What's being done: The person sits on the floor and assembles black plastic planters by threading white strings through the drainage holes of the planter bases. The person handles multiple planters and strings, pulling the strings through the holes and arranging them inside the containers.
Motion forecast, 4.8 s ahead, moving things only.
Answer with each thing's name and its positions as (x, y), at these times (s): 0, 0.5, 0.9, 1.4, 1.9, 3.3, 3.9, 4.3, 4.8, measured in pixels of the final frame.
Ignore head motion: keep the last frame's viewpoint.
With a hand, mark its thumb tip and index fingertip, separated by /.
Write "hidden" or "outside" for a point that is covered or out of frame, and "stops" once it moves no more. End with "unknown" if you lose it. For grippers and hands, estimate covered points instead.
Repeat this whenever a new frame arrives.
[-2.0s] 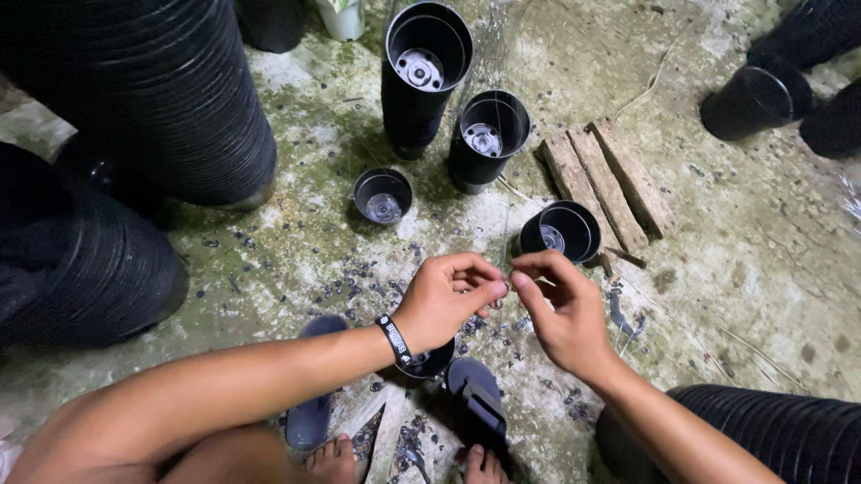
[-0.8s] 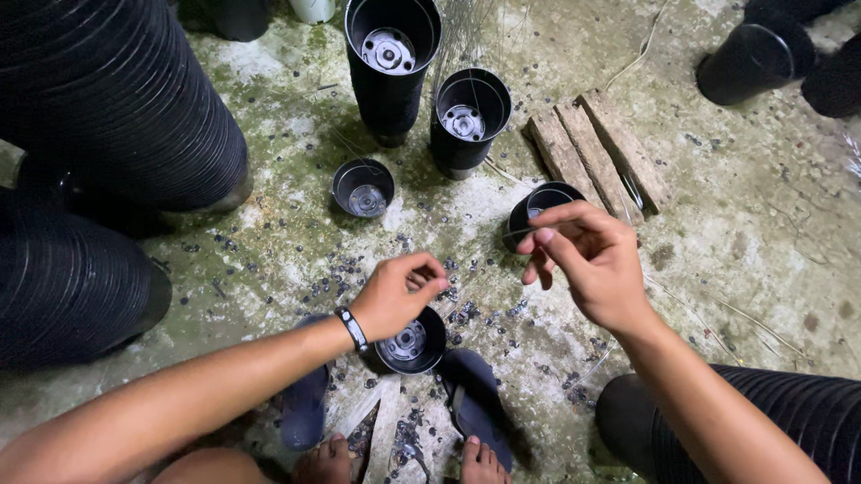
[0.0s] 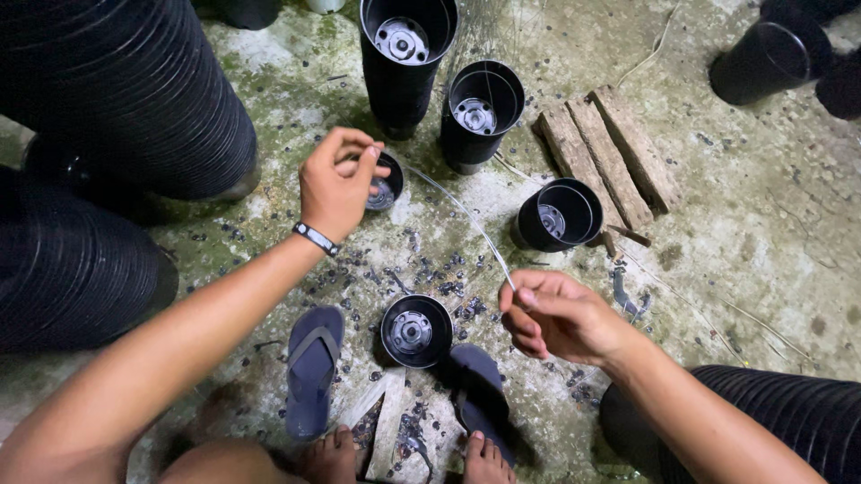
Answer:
thin wire pot hanger: (460, 208) (416, 198) (413, 160) (463, 150) (509, 230) (518, 226) (537, 234) (575, 209) (569, 215)
left hand: (371, 153)/(369, 146) (356, 110)/(367, 112) (380, 82)/(389, 84) (459, 160)/(471, 131) (505, 253)/(522, 227) (500, 267)/(517, 243) (510, 274)/(513, 268) (510, 295)/(502, 283) (499, 292)/(501, 285)
right hand: (523, 295)/(505, 308) (498, 303)/(507, 326) (490, 311)/(497, 331) (500, 315)/(499, 335) (530, 272)/(521, 252) (516, 283)/(508, 286) (512, 287)/(511, 283) (523, 266)/(526, 267) (528, 257)/(530, 261)

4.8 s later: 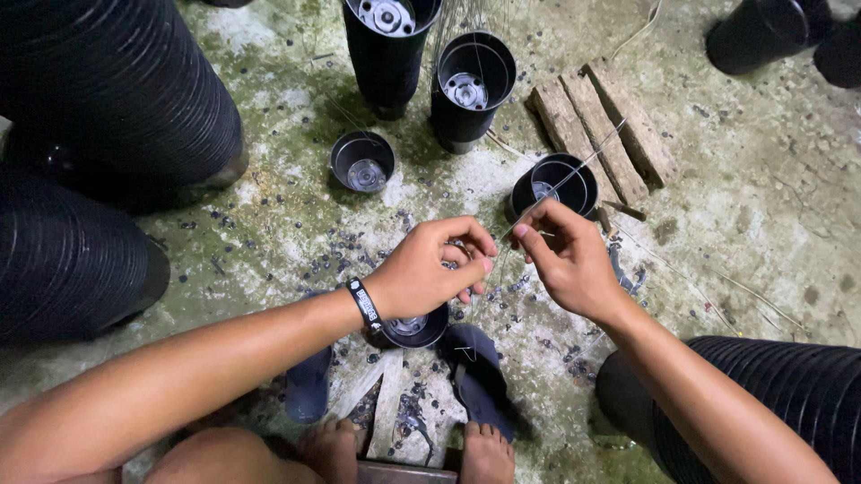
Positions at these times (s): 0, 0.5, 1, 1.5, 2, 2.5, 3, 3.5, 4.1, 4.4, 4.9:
thin wire pot hanger: (558, 186) (593, 176) (599, 168) (599, 155) (549, 154) (482, 128) (482, 122) (447, 131) (413, 141) (427, 159) (535, 203)
left hand: (487, 267)/(490, 259) (495, 309)/(489, 303) (478, 287)/(477, 282) (467, 310)/(475, 280) (485, 304)/(485, 272) (484, 277)/(484, 243) (486, 274)/(487, 247) (478, 270)/(486, 238) (409, 152)/(415, 143) (423, 163)/(428, 158) (482, 250)/(482, 243)
right hand: (517, 231)/(520, 235) (547, 204)/(546, 209) (556, 195)/(556, 197) (565, 183)/(568, 188) (549, 199)/(565, 174) (502, 273)/(505, 270) (500, 266)/(505, 269) (511, 261)/(518, 262) (488, 293)/(495, 299) (480, 313)/(485, 318) (515, 250)/(508, 238)

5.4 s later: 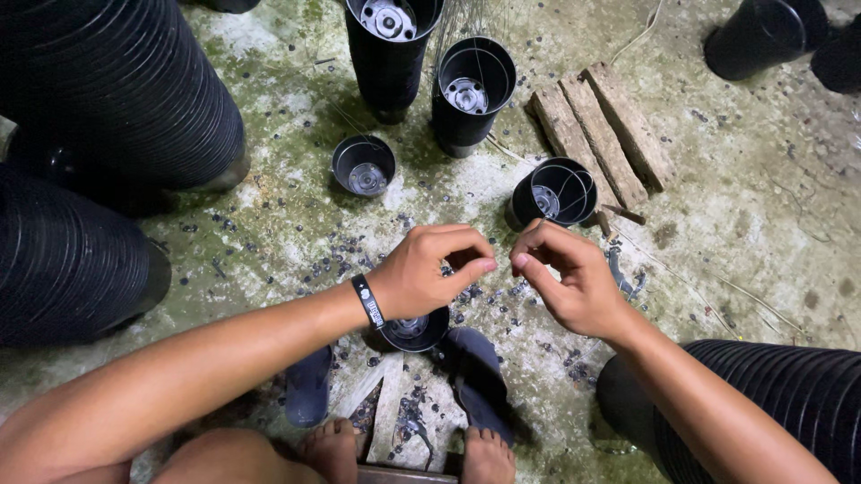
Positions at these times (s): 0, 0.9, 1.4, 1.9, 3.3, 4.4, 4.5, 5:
thin wire pot hanger: (549, 204) (537, 209) (543, 209) (527, 208) (507, 226) (482, 210) stops
left hand: (491, 265)/(486, 259) (501, 275)/(498, 240) (494, 264)/(497, 251) (495, 265)/(499, 256) (508, 247)/(512, 244) (489, 223)/(491, 224) (489, 222)/(488, 226) (481, 226)/(470, 235)
right hand: (519, 260)/(518, 263) (514, 260)/(517, 261) (518, 255)/(515, 263) (523, 247)/(515, 245) (504, 275)/(496, 263) (516, 275)/(518, 279) (520, 273)/(521, 278) (538, 259)/(541, 266)

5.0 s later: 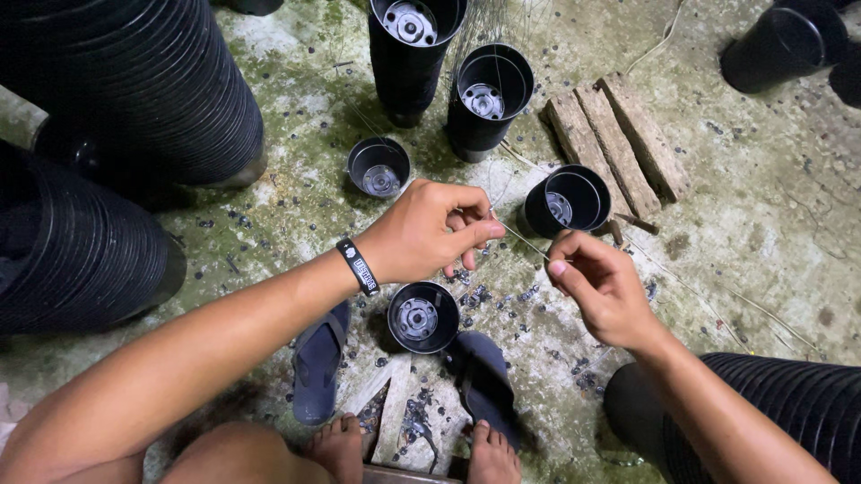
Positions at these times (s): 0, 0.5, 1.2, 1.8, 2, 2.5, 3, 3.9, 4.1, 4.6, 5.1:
thin wire pot hanger: (494, 215) (500, 207) (430, 122) (401, 113) (399, 111) (429, 96) (552, 210) (639, 201) (635, 202) (595, 195) (617, 183)
left hand: (499, 231)/(487, 240) (496, 209)/(494, 212) (417, 104)/(415, 117) (379, 84)/(377, 101) (382, 82)/(380, 99) (408, 70)/(409, 73) (539, 219)/(550, 209) (457, 236)/(468, 245) (457, 225)/(450, 244) (437, 227)/(406, 212) (423, 224)/(418, 220)
right hand: (553, 266)/(555, 273) (538, 275)/(542, 278) (536, 303)/(524, 310) (538, 292)/(548, 301) (540, 276)/(550, 276) (537, 293)/(544, 294) (546, 221)/(538, 192) (738, 172)/(728, 190) (737, 180)/(726, 196) (695, 172)/(683, 189) (664, 167)/(655, 185)

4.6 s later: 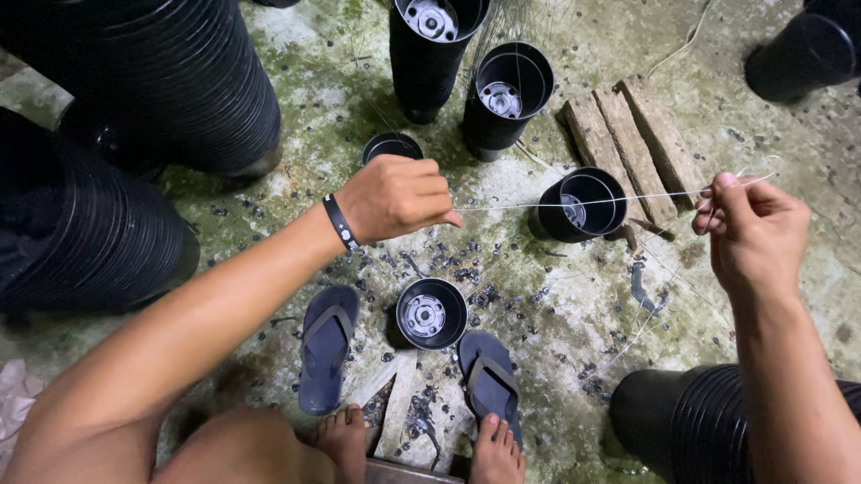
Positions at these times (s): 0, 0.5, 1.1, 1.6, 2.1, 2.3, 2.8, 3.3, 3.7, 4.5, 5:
thin wire pot hanger: (619, 199) (642, 188) (613, 199) (620, 196) (587, 224) (558, 228) (492, 169) (454, 144) (441, 140) (496, 147) (617, 180)
left hand: (458, 225)/(428, 209) (442, 221)/(437, 217) (437, 230)/(433, 237) (451, 274)/(438, 279) (486, 279)/(492, 245) (528, 286)/(528, 260) (491, 208)/(499, 222) (455, 171)/(461, 187) (447, 165)/(453, 180) (377, 179)/(400, 202) (417, 325)/(410, 309)
right hand: (724, 179)/(710, 196) (692, 173)/(682, 191) (643, 174)/(643, 186) (657, 169)/(649, 191) (589, 209)/(586, 220) (560, 221)/(558, 229) (539, 295)/(529, 289) (534, 314)/(528, 311) (536, 310)/(534, 312) (547, 303)/(542, 303) (565, 264)/(564, 264)

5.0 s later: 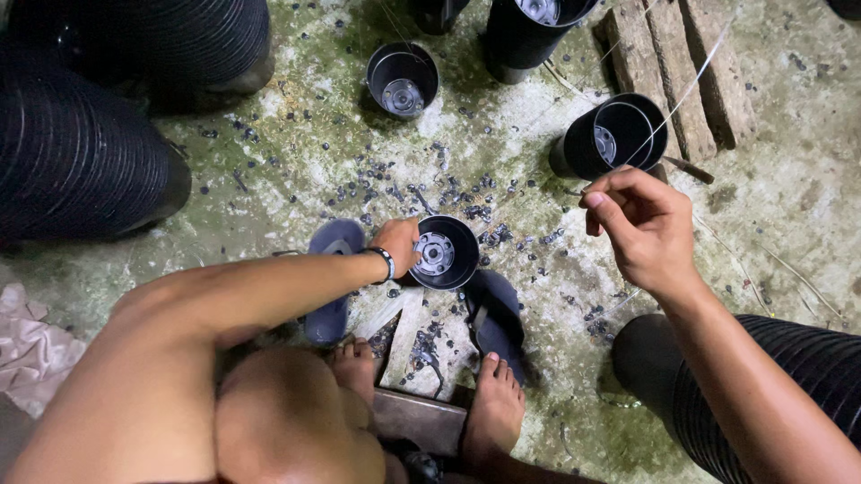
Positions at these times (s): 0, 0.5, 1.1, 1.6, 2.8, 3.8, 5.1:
thin wire pot hanger: (679, 94) (674, 95) (672, 70) (693, 47) (639, 36) (483, 60) (455, 123)
black plastic planter pot: (443, 251) (430, 254) (472, 232) (502, 247) (508, 244) (524, 223) (546, 230)
left hand: (419, 254)/(412, 238) (404, 227)/(407, 220) (474, 169)/(479, 165) (506, 182)/(513, 180) (507, 178)/(513, 178) (509, 156)/(504, 155) (411, 90)/(400, 93)
right hand: (595, 197)/(594, 197) (595, 201)/(598, 198) (591, 215)/(587, 215) (575, 237)/(580, 234) (572, 240)/(574, 233) (582, 225)/(574, 202) (584, 210)/(581, 193)

